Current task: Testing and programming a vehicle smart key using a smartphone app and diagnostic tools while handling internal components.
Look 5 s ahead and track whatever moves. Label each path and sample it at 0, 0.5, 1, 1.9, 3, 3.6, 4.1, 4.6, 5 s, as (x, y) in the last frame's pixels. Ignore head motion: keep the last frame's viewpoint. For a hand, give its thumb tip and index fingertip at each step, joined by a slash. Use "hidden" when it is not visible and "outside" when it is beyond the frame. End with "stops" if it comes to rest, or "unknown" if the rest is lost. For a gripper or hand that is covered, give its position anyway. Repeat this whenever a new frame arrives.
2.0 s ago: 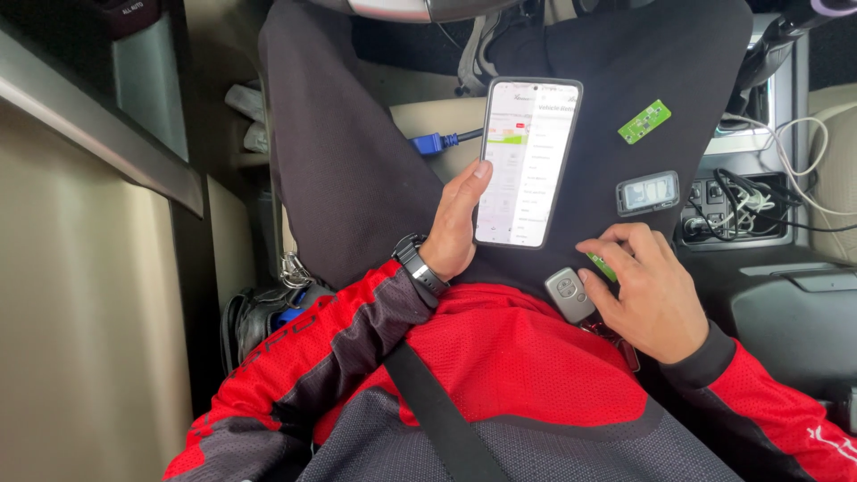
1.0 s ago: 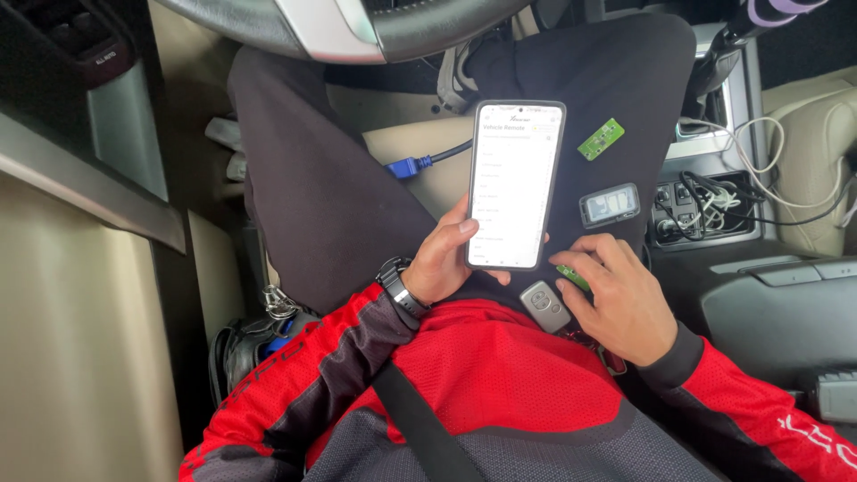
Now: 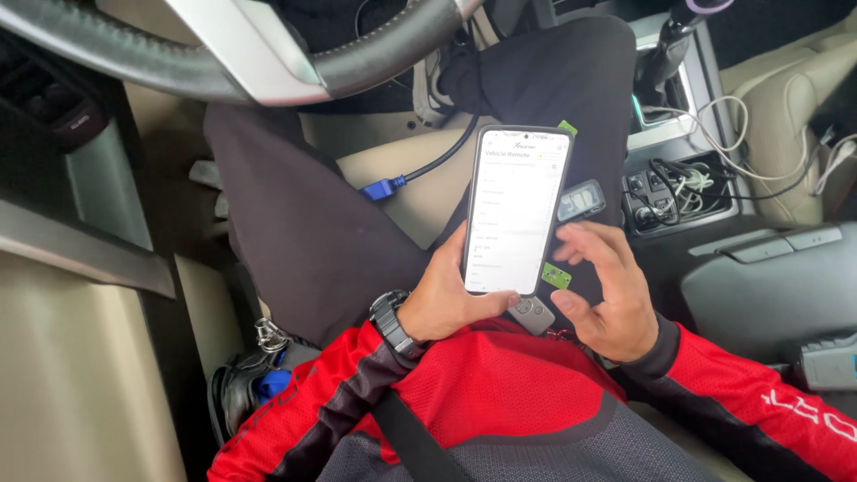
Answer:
smartphone: (516, 212) (527, 219) (522, 217) (526, 219) (537, 227) stops
left hand: (521, 297)/(506, 226) (526, 308)/(516, 240) (526, 303)/(512, 236) (516, 305)/(520, 239) (483, 280)/(526, 245) (475, 275)/(523, 238) stops
right hand: (555, 286)/(567, 230) (577, 298)/(584, 221) (576, 294)/(566, 227) (567, 257)/(557, 232) (584, 237)/(568, 258) (582, 240)/(566, 258) (569, 250)/(556, 246) (562, 255)/(558, 244) (574, 247)/(561, 246)

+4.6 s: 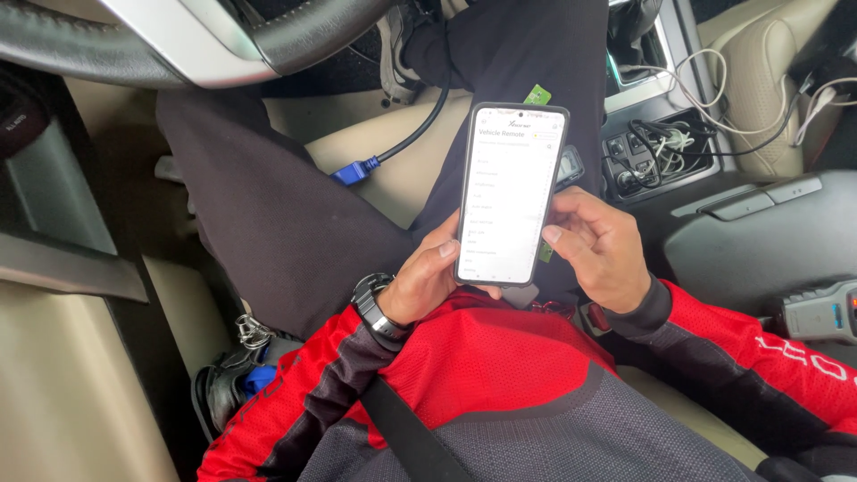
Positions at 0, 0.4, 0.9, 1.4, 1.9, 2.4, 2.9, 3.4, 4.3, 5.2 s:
smartphone: (512, 194) (512, 196) (511, 194) (522, 198) (545, 218) (524, 203) stops
right hand: (544, 226)/(540, 214) (556, 216)/(543, 216) (534, 240)/(541, 211) (551, 223)/(551, 207) (563, 189)/(561, 200) (558, 203)/(554, 198) (533, 231)/(548, 196) (548, 208)/(555, 201) (537, 223)/(548, 200) (547, 208)/(549, 201)

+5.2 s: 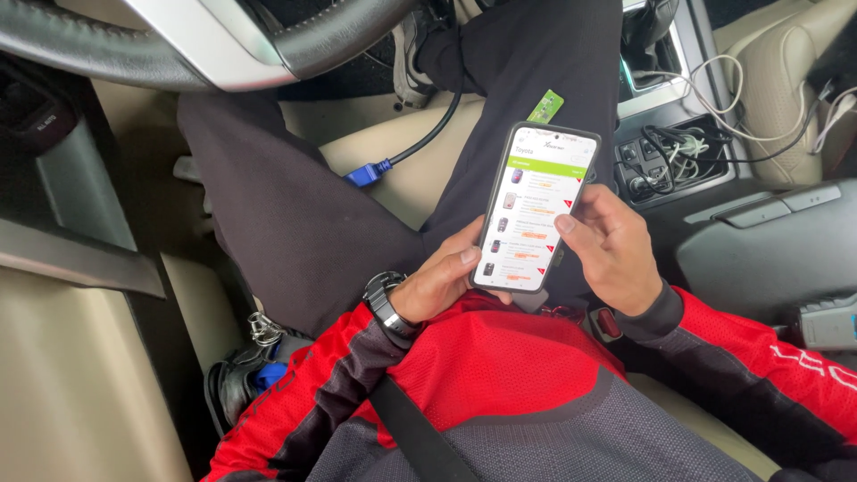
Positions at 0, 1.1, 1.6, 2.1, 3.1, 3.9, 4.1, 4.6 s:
smartphone: (536, 208) (511, 184) stops
left hand: (470, 257)/(521, 219) (470, 258)/(503, 199) (482, 267)/(508, 206) (474, 268)/(509, 200) (476, 241)/(504, 205) (471, 243)/(502, 197) stops
right hand: (555, 213)/(557, 206) (550, 227)/(544, 208) (549, 227)/(545, 207) (549, 229)/(545, 209) (546, 231)/(540, 211) (530, 258)/(542, 208) (521, 269)/(547, 205) (522, 272)/(542, 208)

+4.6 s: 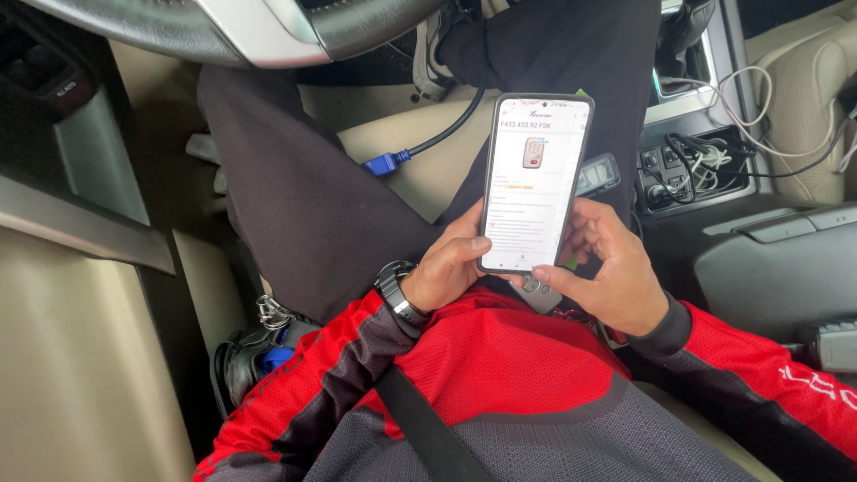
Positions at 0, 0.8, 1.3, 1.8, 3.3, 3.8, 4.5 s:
left hand: (487, 245)/(524, 197) (500, 272)/(530, 200) (499, 272)/(530, 201) (498, 270)/(529, 201) (498, 269)/(527, 204) (495, 263)/(526, 202) (476, 230)/(515, 192)

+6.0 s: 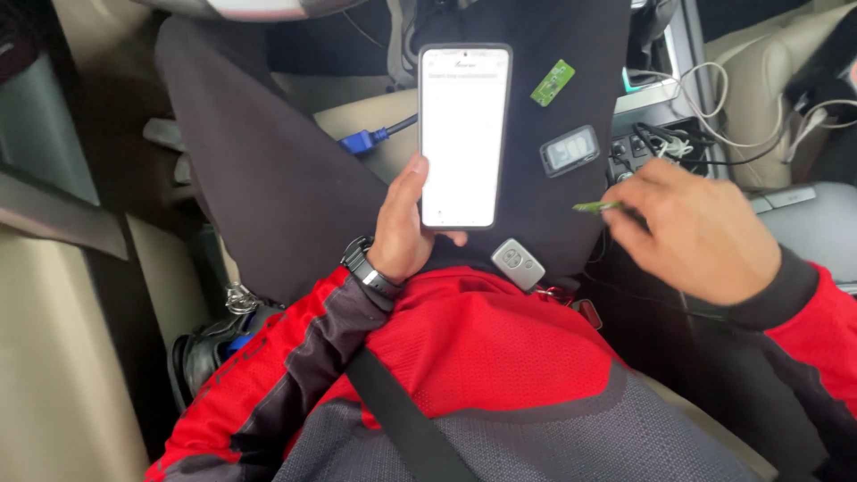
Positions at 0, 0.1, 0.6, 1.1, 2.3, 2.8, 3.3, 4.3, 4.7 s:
smartphone: (463, 137) (475, 147) (502, 194) (468, 186) (415, 136) (475, 140) (470, 144) (455, 133) (459, 135)
small green circuit board: (596, 206) (614, 188) outside outside (490, 154) (519, 192) (540, 209) stops
left hand: (433, 164)/(463, 157) (428, 160)/(467, 178) (454, 150)/(481, 175) (410, 144)/(449, 174) (346, 135)/(390, 133) (411, 134)/(452, 154) (409, 147)/(446, 142) (449, 216)/(435, 144) (440, 208)/(441, 146)
right hand: (606, 219)/(605, 208) (642, 192)/(645, 178) outside (846, 270)/(850, 290) (497, 153)/(508, 145) (547, 194)/(524, 194) (559, 216)/(554, 190) (600, 131)/(613, 90) (633, 89)/(629, 61)

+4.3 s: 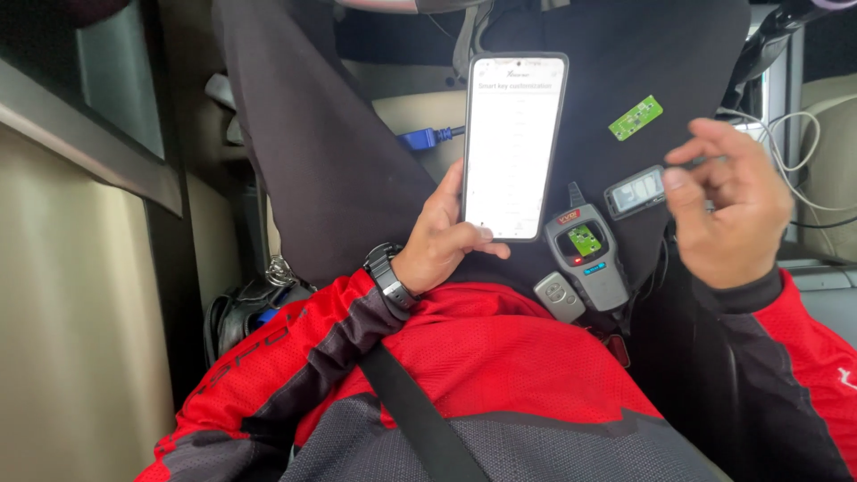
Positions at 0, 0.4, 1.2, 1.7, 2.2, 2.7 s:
left hand: (490, 231)/(488, 154) (484, 222)/(495, 158) (466, 186)/(496, 151) stops
right hand: (666, 172)/(691, 131) (710, 131)/(712, 100) (689, 140)/(700, 106) stops

